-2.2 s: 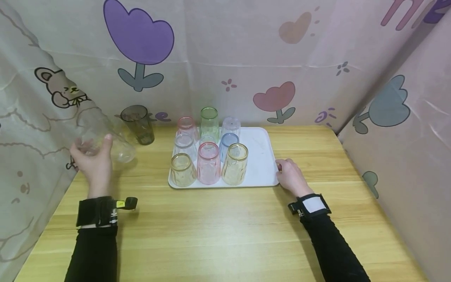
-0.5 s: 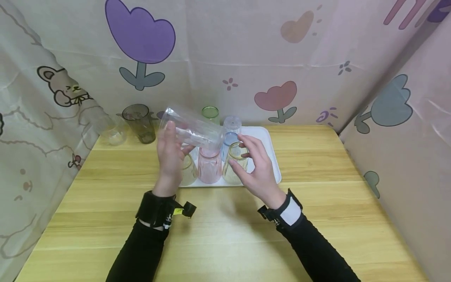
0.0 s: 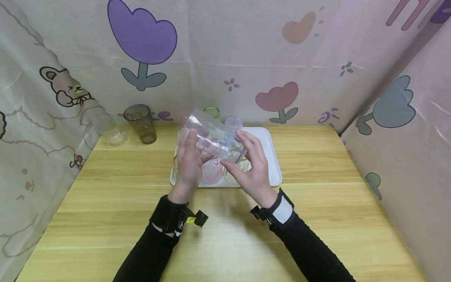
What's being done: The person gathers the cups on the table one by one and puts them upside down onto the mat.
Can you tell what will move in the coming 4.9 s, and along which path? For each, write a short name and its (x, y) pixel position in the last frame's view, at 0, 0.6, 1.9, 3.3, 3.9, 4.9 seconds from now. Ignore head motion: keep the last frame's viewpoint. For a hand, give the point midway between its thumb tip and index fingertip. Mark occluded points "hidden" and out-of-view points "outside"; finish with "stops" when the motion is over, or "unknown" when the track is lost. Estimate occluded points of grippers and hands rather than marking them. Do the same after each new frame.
tall clear glass: (215, 136) (227, 132) (264, 124) (255, 127) stops
left hand: (196, 125) (195, 133) (167, 169) (169, 175) (170, 173) (159, 153)
right hand: (232, 148) (246, 142) (271, 112) (259, 113) (275, 114) (281, 166)

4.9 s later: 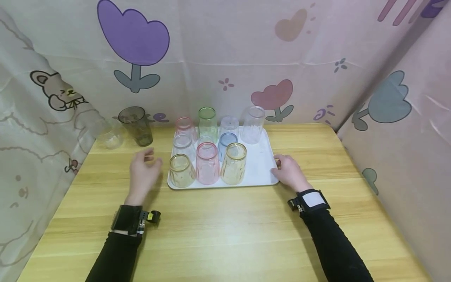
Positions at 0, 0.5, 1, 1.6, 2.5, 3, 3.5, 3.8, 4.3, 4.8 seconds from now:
tall smoky gray glass: (137, 127) (137, 127) (136, 126) (137, 126) (135, 128) (133, 129) (144, 128) (152, 130) (178, 131) (201, 136)
left hand: (156, 154) (134, 135) (129, 121) (128, 118) (128, 121) (119, 125) (127, 127) (138, 130) (161, 127) (186, 130)
right hand: (278, 164) (280, 165) (281, 166) (281, 166) (280, 165) (280, 164) (276, 143) (270, 136) (244, 136) (225, 144)

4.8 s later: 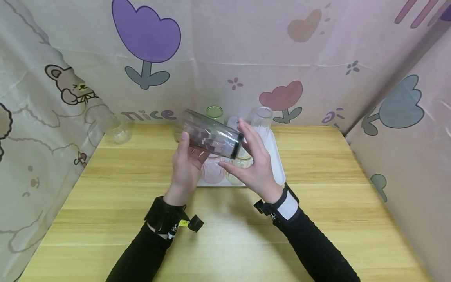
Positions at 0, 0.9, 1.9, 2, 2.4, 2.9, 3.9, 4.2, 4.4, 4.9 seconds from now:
tall smoky gray glass: (209, 135) (221, 138) (275, 118) (276, 122) (270, 134) (264, 141) (258, 142) stops
left hand: (194, 128) (206, 137) (167, 151) (167, 154) (171, 163) (174, 166) (174, 166) (171, 159) (166, 151) (137, 134)
right hand: (233, 144) (238, 145) (289, 112) (288, 114) (279, 123) (269, 131) (260, 130) (266, 127) (274, 126) (284, 143)

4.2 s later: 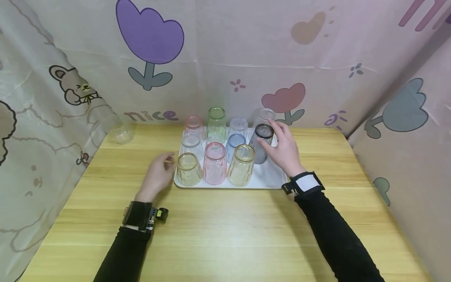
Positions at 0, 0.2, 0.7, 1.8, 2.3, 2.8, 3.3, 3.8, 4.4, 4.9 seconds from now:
short clear glass: (120, 129) (120, 129) (120, 129) (117, 128) (116, 127) (119, 127) (125, 128) (131, 128) (149, 126) (174, 125)
left hand: (173, 160) (168, 152) (139, 135) (113, 127) (115, 124) (117, 123) (116, 122) (121, 125) (141, 120) (170, 122)
right hand: (269, 129) (276, 128) (286, 145) (289, 166) (289, 167) (289, 167) (289, 167) (289, 166) (286, 153) (268, 139)

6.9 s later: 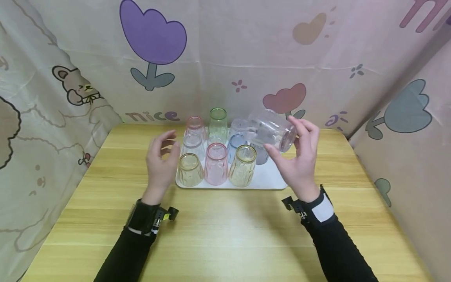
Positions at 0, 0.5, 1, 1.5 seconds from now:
short clear glass: (272, 132) (289, 142) (276, 166) (270, 169)
left hand: (177, 137) (166, 152) (174, 166) (178, 168)
right hand: (282, 131) (298, 139) (281, 158) (271, 164)

